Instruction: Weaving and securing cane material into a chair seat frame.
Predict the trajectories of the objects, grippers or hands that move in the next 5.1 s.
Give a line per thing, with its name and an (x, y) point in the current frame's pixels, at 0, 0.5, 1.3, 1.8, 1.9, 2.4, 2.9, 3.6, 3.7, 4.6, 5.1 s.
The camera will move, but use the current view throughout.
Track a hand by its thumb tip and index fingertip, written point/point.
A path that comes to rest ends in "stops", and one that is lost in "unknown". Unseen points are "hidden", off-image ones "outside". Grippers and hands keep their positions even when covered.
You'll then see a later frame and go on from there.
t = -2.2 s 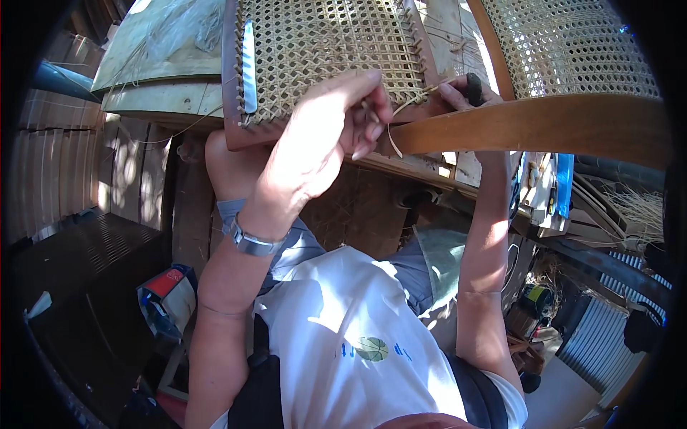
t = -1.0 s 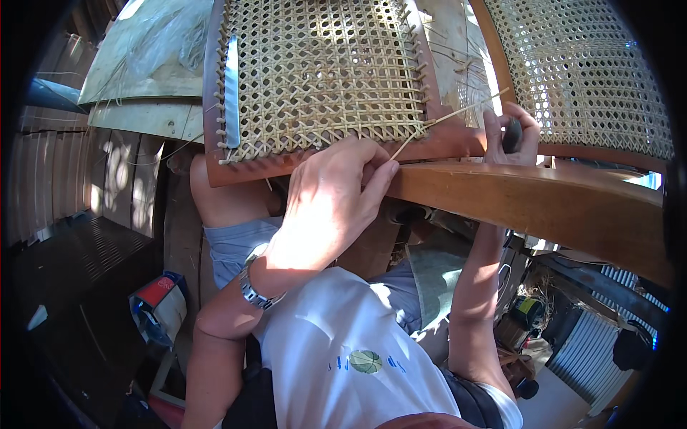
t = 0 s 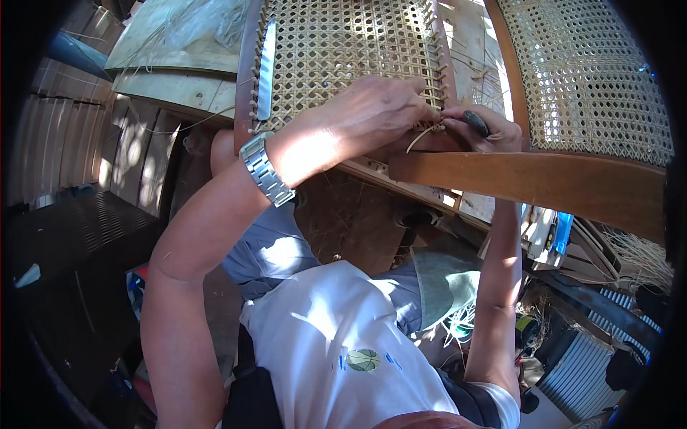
thin cane strand: (438, 124) (438, 123) (444, 125) (452, 132) (452, 132) (452, 132) (452, 132) (452, 132) (452, 132) (451, 112) (431, 138)
dark-handled awl: (477, 123) (479, 120) (521, 113) (486, 219) (436, 249) (357, 276) (472, 229) hidden hidden hidden hidden
left hand: (412, 122)/(423, 113) (421, 127)/(430, 117) (419, 122)/(437, 110) (401, 156)/(401, 147) (364, 205)/(376, 218) (258, 188)/(275, 198) outside outside outside (412, 154)/(409, 153) (415, 148)/(418, 150)
right hand: (451, 122)/(449, 110) (452, 124)/(449, 113) (487, 109)/(486, 99) (465, 205)/(467, 200) (406, 238)/(411, 232) (337, 265)/(338, 256) (461, 227)/(468, 216) (489, 171)/(499, 165) (491, 173)/(500, 167) (474, 117)/(470, 104) (435, 151)/(431, 137)

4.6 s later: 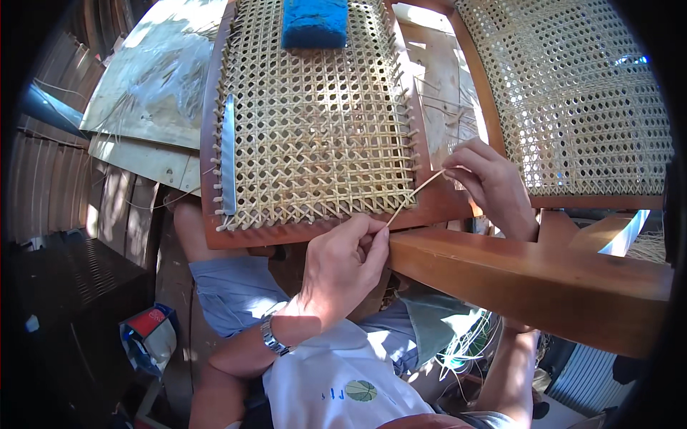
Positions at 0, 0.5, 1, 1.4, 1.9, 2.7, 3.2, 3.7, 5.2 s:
thin cane strand: (422, 186) (401, 217) (403, 211) (401, 208) (475, 146) (430, 179) stops
left hand: (383, 231)/(381, 229) (386, 224)/(390, 222) (380, 227)/(380, 214) (344, 227)/(343, 215) (346, 222)/(345, 209) (397, 203)/(388, 191) (397, 199)/(388, 188) (390, 207)/(384, 196) (377, 216)/(386, 202)
right hand: (449, 179)/(444, 165) (408, 223)/(402, 210) (419, 215)/(415, 206) (417, 212)/(419, 203) (412, 212)/(412, 203) (450, 167)/(448, 165) (447, 152)/(442, 165) (445, 148)/(440, 162) (441, 155)/(441, 156)

